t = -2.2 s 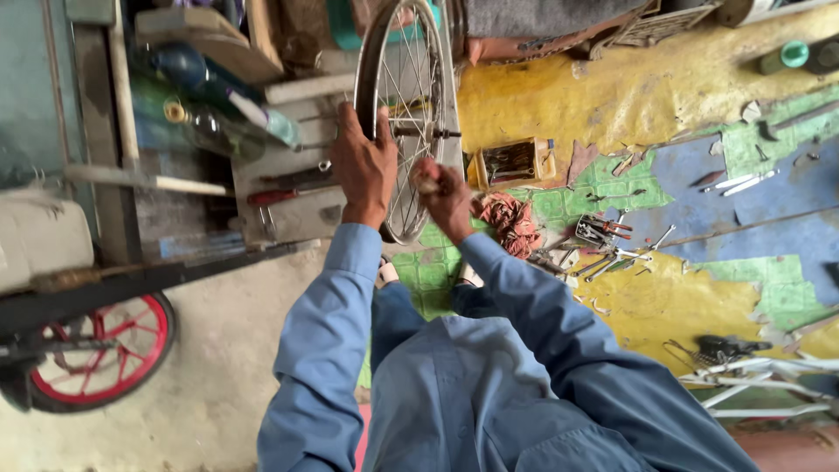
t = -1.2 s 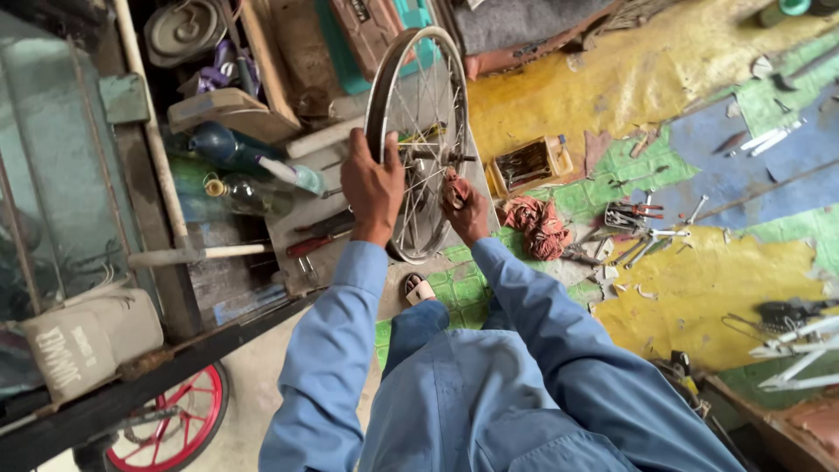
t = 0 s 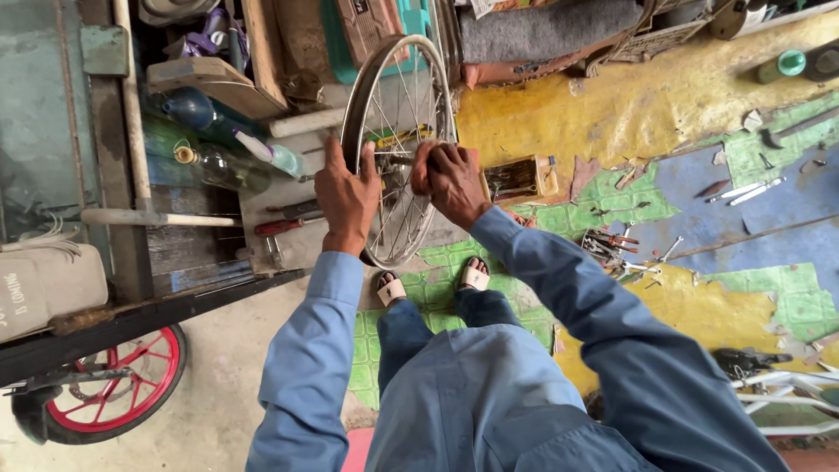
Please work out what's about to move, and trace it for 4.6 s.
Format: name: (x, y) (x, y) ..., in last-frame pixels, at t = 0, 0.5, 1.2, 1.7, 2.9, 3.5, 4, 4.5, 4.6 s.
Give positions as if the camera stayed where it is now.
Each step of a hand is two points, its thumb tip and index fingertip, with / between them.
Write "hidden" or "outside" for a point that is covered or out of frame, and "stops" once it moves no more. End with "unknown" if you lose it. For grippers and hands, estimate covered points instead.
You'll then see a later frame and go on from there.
spoked metal bicycle wheel: (399, 155) (412, 163) (404, 166) (396, 160) (433, 147) (431, 134) (429, 122) (417, 139) (421, 141)
small beige and red rag: (426, 167) (488, 175) (445, 170) (454, 160) (458, 196) (451, 162) (451, 164) (418, 233) (417, 237)
left hand: (369, 144)/(343, 137) (386, 177)/(365, 178) (369, 197)/(355, 203) (359, 190)/(345, 203) (434, 166)/(401, 158) (434, 141)/(398, 132) (412, 139)/(402, 133) (386, 134)/(388, 133) (393, 133)/(396, 137)
right hand: (428, 184)/(425, 169) (489, 166)/(491, 153) (430, 180)/(438, 162) (432, 169)/(451, 160) (448, 201)/(453, 200) (409, 180)/(409, 170) (426, 185)/(426, 167) (422, 270)/(412, 256) (423, 269)/(414, 257)

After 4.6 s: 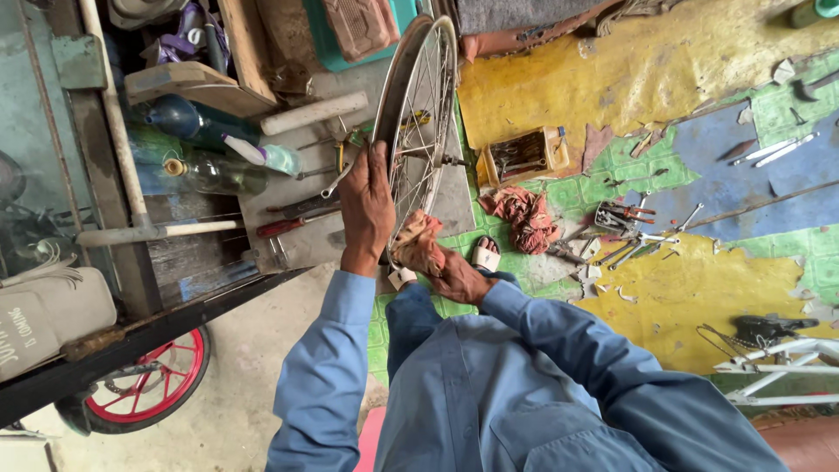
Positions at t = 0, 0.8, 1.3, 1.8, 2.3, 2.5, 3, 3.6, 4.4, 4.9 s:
spoked metal bicycle wheel: (412, 148) (421, 146) (412, 157) (414, 162) (407, 156) (409, 153) (398, 163) (384, 162) (387, 165) (408, 169)
small beige and red rag: (417, 241) (455, 158) (458, 211) (447, 186) (456, 204) (444, 188) (449, 186) (413, 228) (444, 252) (480, 253)
left hand: (380, 144)/(384, 145) (410, 160)/(414, 158) (405, 179)/(402, 194) (407, 183)/(408, 180) (394, 177)/(408, 188) (400, 176)/(406, 188) (375, 180)/(375, 195) (353, 176)/(361, 177) (353, 172)/(365, 181) (405, 182)/(393, 165)
right hand: (425, 274)/(415, 262) (431, 185)/(429, 181) (449, 224)/(439, 218) (421, 199)/(430, 188) (435, 231)/(446, 182) (427, 224)/(424, 198) (455, 196)/(444, 200) (410, 251)/(397, 232) (450, 281)/(434, 257) (460, 267)/(462, 232)

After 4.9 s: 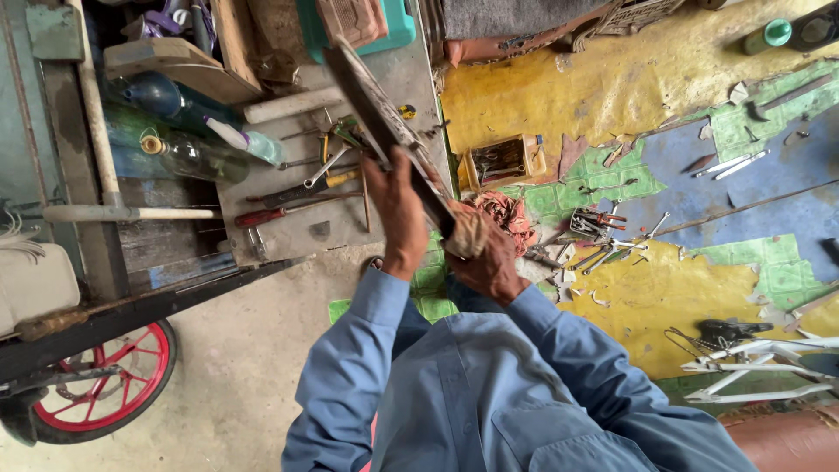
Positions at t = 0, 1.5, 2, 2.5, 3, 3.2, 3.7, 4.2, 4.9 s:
spoked metal bicycle wheel: (397, 142) (398, 160) (390, 140) (382, 132) (382, 142) (376, 146) (389, 156) (385, 161) (379, 166)
small beige and red rag: (465, 231) (453, 182) (428, 169) (423, 175) (427, 190) (420, 223) (417, 218) (425, 210) (410, 228)
left hand: (395, 149)/(384, 134) (397, 103)/(367, 102) (386, 73)/(352, 70) (373, 62)/(331, 51) (370, 72)/(337, 71) (362, 81)/(330, 82) (380, 91)/(345, 89) (377, 96)/(342, 93) (369, 108)/(337, 104)
right hand: (445, 245)/(448, 209) (444, 182)/(447, 169) (432, 181)/(418, 164) (419, 182)/(417, 169) (428, 177)/(419, 158) (420, 202)/(413, 207) (405, 233)/(407, 213) (421, 201)/(424, 201) (402, 224)/(395, 215)

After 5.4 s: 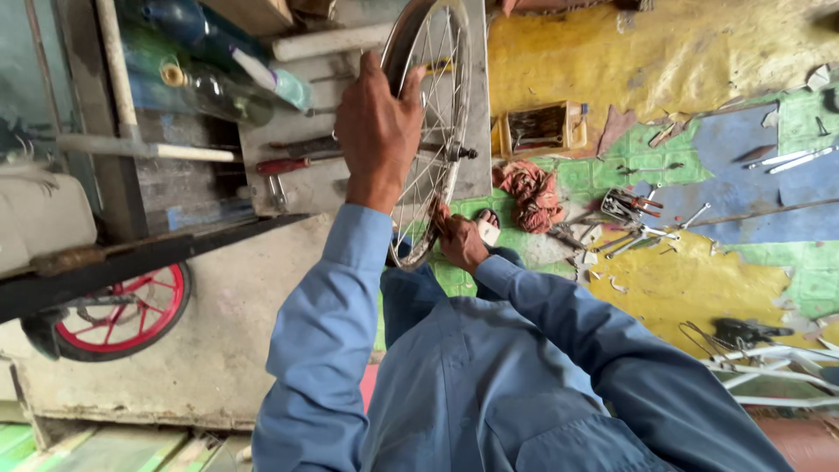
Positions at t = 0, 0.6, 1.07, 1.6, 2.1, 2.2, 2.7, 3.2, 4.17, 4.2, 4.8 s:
spoked metal bicycle wheel: (423, 136) (437, 109) (461, 100) (448, 100) (439, 105) (439, 109) (442, 119) (430, 125) (458, 72) (458, 72) (446, 73)
small beige and red rag: (440, 216) (462, 182) (457, 180) (452, 179) (446, 195) (444, 194) (438, 224) (439, 220) (467, 156) (465, 155) (455, 162)
left hand: (418, 67)/(375, 55) (445, 125)/(409, 108) (463, 81)/(433, 45) (439, 62)/(412, 33) (431, 65)/(405, 40) (427, 70)/(403, 48) (436, 93)/(410, 64) (421, 110)/(391, 86) (456, 69)/(420, 44) (456, 69)/(421, 44) (433, 56)/(393, 33)
right hand: (438, 220)/(432, 211) (447, 154)/(450, 153) (440, 163)/(444, 141) (437, 159)/(436, 157) (447, 202)/(432, 179) (444, 197)/(437, 180) (433, 219)/(431, 214) (424, 219)/(432, 214) (474, 140)/(470, 128) (474, 140)/(469, 125) (449, 141)/(444, 127)

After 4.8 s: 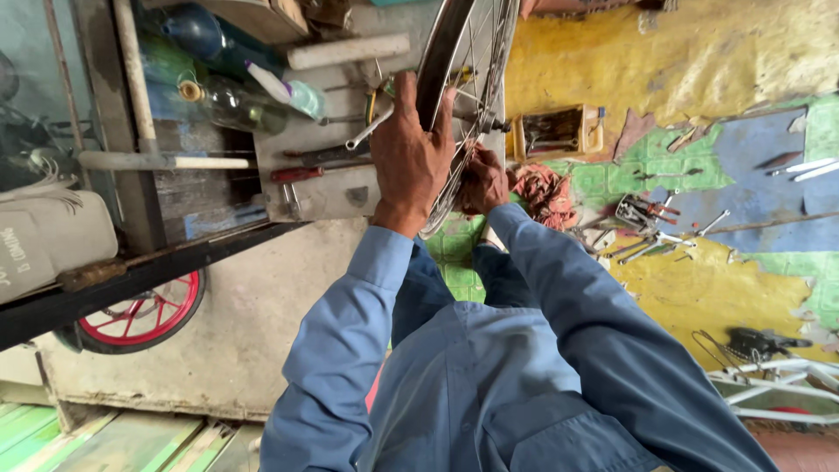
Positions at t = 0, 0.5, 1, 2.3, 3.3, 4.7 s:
spoked metal bicycle wheel: (464, 108) (465, 114) (461, 116) (446, 124) (449, 137) (462, 127)
small beige and red rag: (469, 181) (463, 190) (460, 200) (448, 249) (462, 213) (457, 239)
left hand: (451, 91)/(411, 67) (452, 102)/(416, 75) (447, 103)/(419, 92) (433, 129)/(409, 123) (455, 111)/(436, 90) (468, 99)/(446, 78)
right hand: (464, 159)/(459, 146) (456, 183)/(454, 177) (459, 200)/(454, 198) (450, 218)/(451, 225) (458, 211)/(454, 200) (452, 228)/(447, 222)

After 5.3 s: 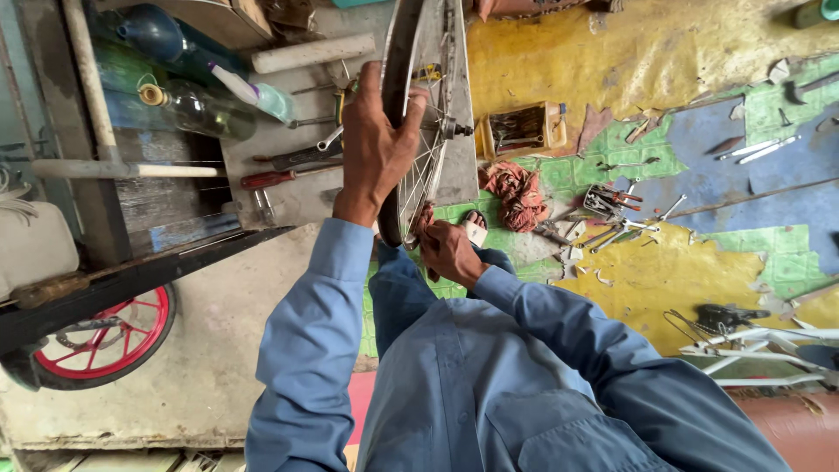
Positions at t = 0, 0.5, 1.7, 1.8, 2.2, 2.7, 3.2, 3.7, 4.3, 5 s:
spoked metal bicycle wheel: (418, 118) (407, 127) (416, 167) (424, 147) (435, 124) (422, 117) (428, 106) (436, 108) (414, 105) (400, 103)
small beige and red rag: (425, 233) (413, 242) (436, 274) (442, 241) (425, 245) (432, 202) (423, 220) (444, 212) (414, 211) (413, 209)
left hand: (420, 93)/(402, 79) (403, 116)/(380, 87) (418, 170)/(388, 127) (420, 156)/(379, 119) (431, 139)/(409, 127) (403, 128)/(387, 128) (411, 122)/(392, 113) (423, 132)/(405, 122) (392, 115)/(368, 102) (374, 107)/(356, 103)
right hand: (424, 240)/(431, 241) (412, 251)/(409, 246) (421, 257)/(420, 266) (421, 217)/(421, 223) (423, 227)/(421, 235) (421, 201)/(412, 195) (419, 210)/(418, 211) (411, 203)/(413, 198) (414, 215)/(410, 212) (415, 214)/(408, 217)

